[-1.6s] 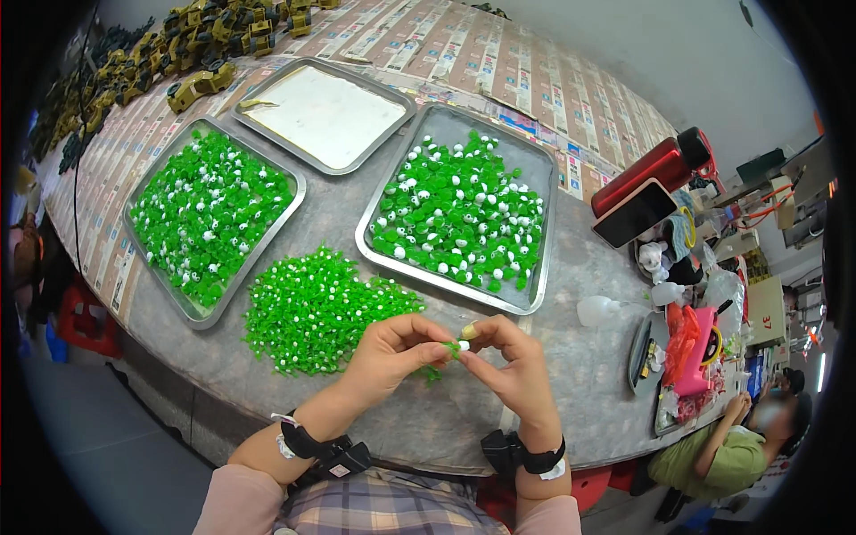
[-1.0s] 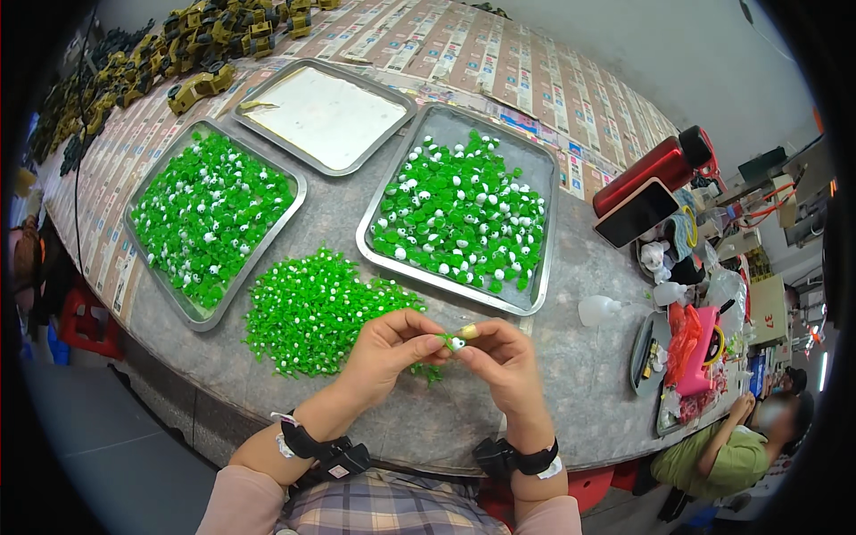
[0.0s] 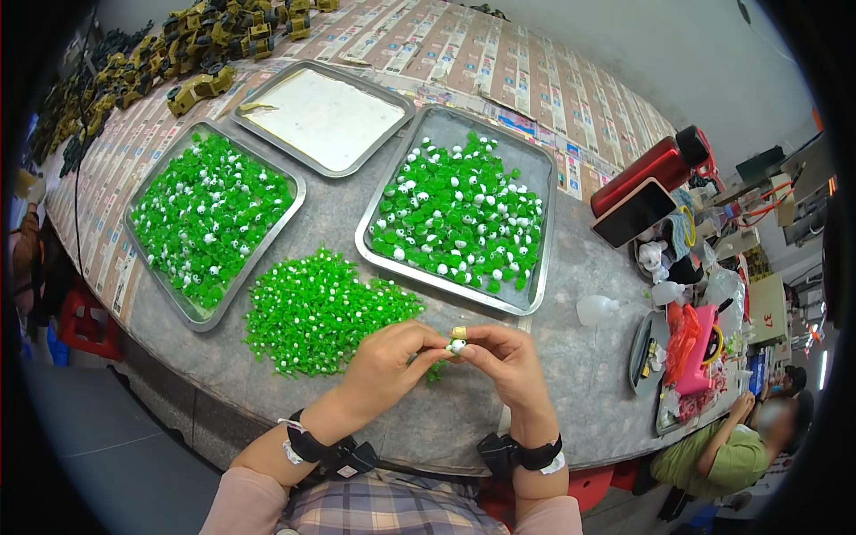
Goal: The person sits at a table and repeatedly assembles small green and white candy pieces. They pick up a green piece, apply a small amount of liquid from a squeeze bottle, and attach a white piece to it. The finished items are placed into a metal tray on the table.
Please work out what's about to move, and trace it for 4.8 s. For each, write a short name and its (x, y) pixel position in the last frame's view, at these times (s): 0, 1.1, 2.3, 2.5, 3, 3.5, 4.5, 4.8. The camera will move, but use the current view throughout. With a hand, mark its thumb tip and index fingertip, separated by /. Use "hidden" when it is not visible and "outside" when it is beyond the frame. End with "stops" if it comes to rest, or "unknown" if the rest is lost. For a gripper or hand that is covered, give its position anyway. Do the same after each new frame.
translucent white squeeze bottle: (594, 310) (594, 310) (546, 368) (534, 369) (540, 365) (545, 370) (600, 311) (597, 313)
left hand: (443, 354)/(439, 347) (458, 369)/(472, 358) (433, 338)/(438, 335) (433, 339)/(438, 338) (434, 340)/(439, 341) (438, 343)/(437, 337) (431, 336)/(433, 329) (431, 334)/(432, 327)
right hand: (464, 350)/(457, 332) (493, 359)/(495, 355) (533, 395)/(569, 349) (507, 395)/(554, 351) (531, 390)/(560, 348) (545, 396)/(564, 353) (607, 310)/(621, 299) (536, 286)/(541, 279)

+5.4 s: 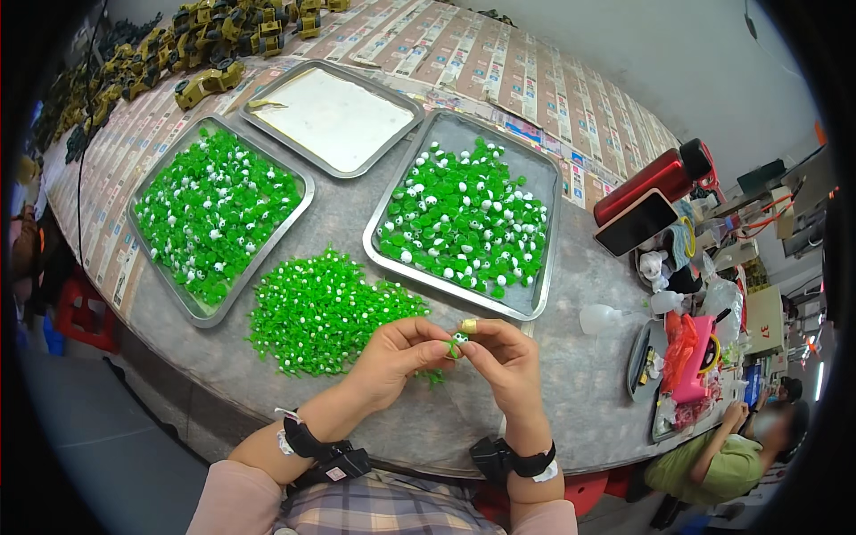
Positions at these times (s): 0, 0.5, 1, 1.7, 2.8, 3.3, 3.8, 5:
translucent white squeeze bottle: (598, 318) (598, 318) (598, 318) (598, 318) (598, 318) (598, 318) (595, 348) (548, 359)
small green piece: hidden hidden hidden hidden (466, 348) (452, 335) (451, 342) (451, 344)
left hand: (442, 346)/(448, 341) (438, 339)/(444, 336) (446, 354)/(446, 348) (276, 249)/(286, 238) (452, 355)/(464, 337) (445, 339)/(448, 330) (437, 339)/(445, 332) (441, 341)/(442, 341)
right hand: (467, 349)/(469, 327) (474, 351)/(479, 333) (470, 354)/(468, 334) (473, 343)/(475, 328) (485, 341)/(487, 339) (597, 324)/(615, 310) (597, 369)/(610, 329) (536, 379)/(571, 342)

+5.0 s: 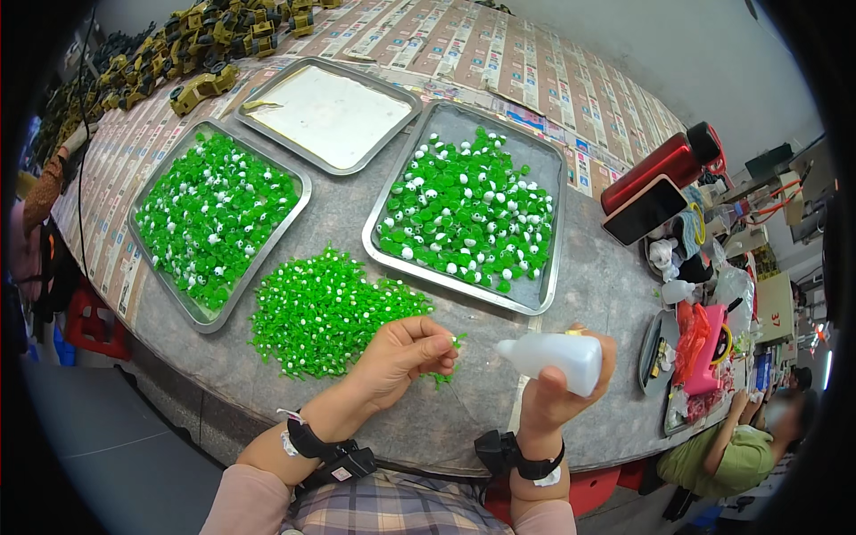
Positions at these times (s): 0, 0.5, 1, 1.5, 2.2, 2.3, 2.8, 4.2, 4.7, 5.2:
translucent white squeeze bottle: (555, 360) (552, 364) (623, 295) (605, 314) stops
round white piece with green cap: hidden hidden (505, 276) (505, 276) (511, 274) (514, 285) (463, 343) (468, 343) (459, 330) hidden
left hand: (445, 340)/(447, 340) (447, 346)/(446, 335) (440, 336)/(440, 327) (438, 331)/(440, 324) (441, 333)/(444, 325) (440, 333)/(443, 327) (442, 339)/(449, 334) (453, 349)/(451, 341) (441, 331)/(439, 327) (313, 264)/(328, 243)
right hand: (542, 381)/(580, 339) (550, 381)/(570, 348) (614, 304)/(626, 289) (551, 292)/(550, 278) (517, 291)/(521, 280) (516, 298)/(521, 285) (468, 350)/(468, 333) (474, 349)/(472, 329) (480, 338)/(473, 321) (470, 340)/(474, 333)

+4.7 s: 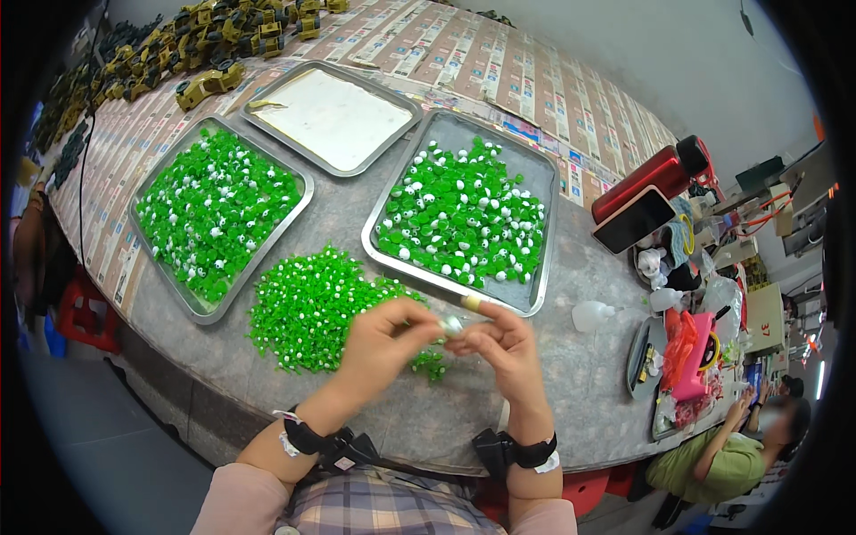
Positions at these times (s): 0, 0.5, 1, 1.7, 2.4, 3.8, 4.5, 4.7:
translucent white squeeze bottle: (590, 316) (590, 316) (590, 316) (605, 312) (544, 358) (541, 358) (595, 316) (591, 313)
small green piece: hidden hidden (465, 340) (449, 333) (452, 341) (453, 340) (448, 331) (446, 331)
left hand: (436, 327)/(433, 323) (316, 258)/(330, 239) (456, 341)/(465, 334) (438, 333)/(450, 321) (443, 340)/(445, 337) (443, 343)/(444, 334) (438, 332)/(437, 324) (436, 334)/(436, 325)
right hand: (473, 335)/(466, 319) (462, 338)/(466, 332) (473, 347)/(475, 338) (594, 311)/(609, 299) (542, 385)/(567, 345) (535, 376)/(560, 343) (593, 319)/(606, 303) (607, 303)/(625, 290)

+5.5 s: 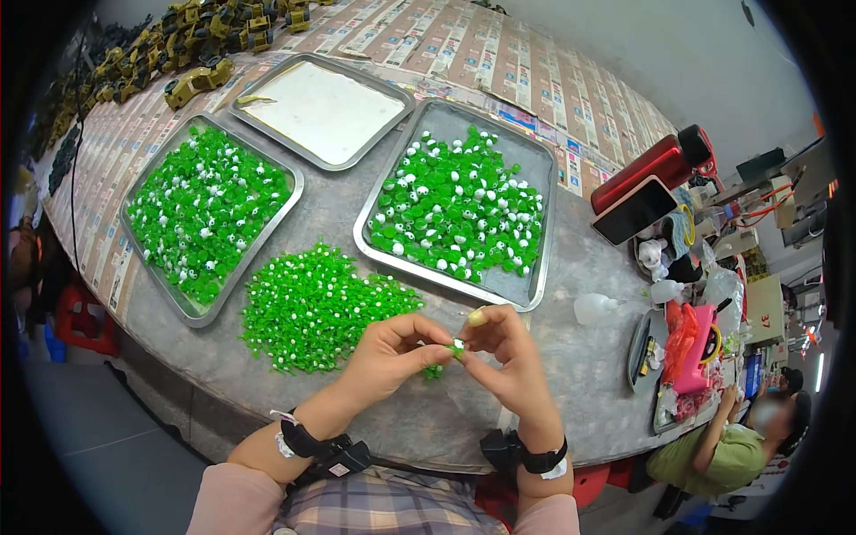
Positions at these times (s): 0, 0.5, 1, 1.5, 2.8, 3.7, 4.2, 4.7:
translucent white squeeze bottle: (593, 309) (593, 309) (593, 309) (593, 309) (593, 309) (589, 347) (535, 364) (539, 359)
left hand: (443, 350)/(447, 342) (441, 343)/(440, 336) (440, 343)/(440, 338) (445, 355)/(440, 346) (434, 333)/(447, 342) stops
right hand: (461, 353)/(472, 322) (466, 347)/(469, 329) (463, 348)/(467, 332) (466, 351)/(459, 332) (461, 343)/(472, 329) (582, 372)/(601, 330) (499, 387)/(554, 342) (511, 378)/(561, 338)

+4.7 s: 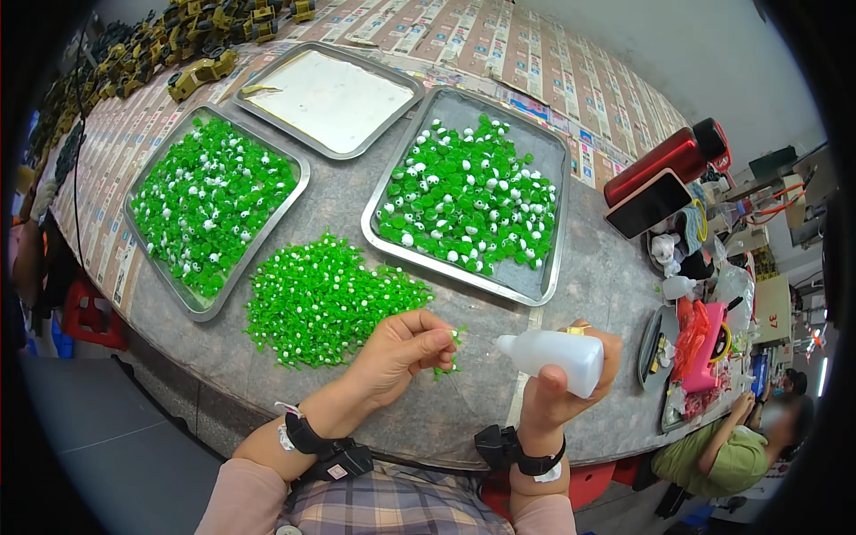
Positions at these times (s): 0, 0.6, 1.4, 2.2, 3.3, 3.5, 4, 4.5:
translucent white squeeze bottle: (555, 358) (555, 364) (606, 305) stops
round white piece with green cap: hidden hidden hidden (491, 327) (471, 347) (468, 338) hidden hidden
small green piece: hidden hidden hidden hidden hidden hidden (455, 359) (463, 343)
left hand: (443, 332)/(444, 335) (444, 342)/(443, 333) (440, 331)/(440, 322) (441, 331)/(442, 325) (455, 355)/(451, 346) (449, 344)/(442, 338) (297, 247)/(313, 229) (459, 349)/(467, 337)
right hand: (526, 378)/(577, 336) (537, 388)/(573, 340) (616, 303)/(635, 291) (498, 333)/(501, 310) (477, 354)/(470, 332) (478, 345)/(471, 324) (468, 367)/(473, 360) (542, 339)/(552, 336)

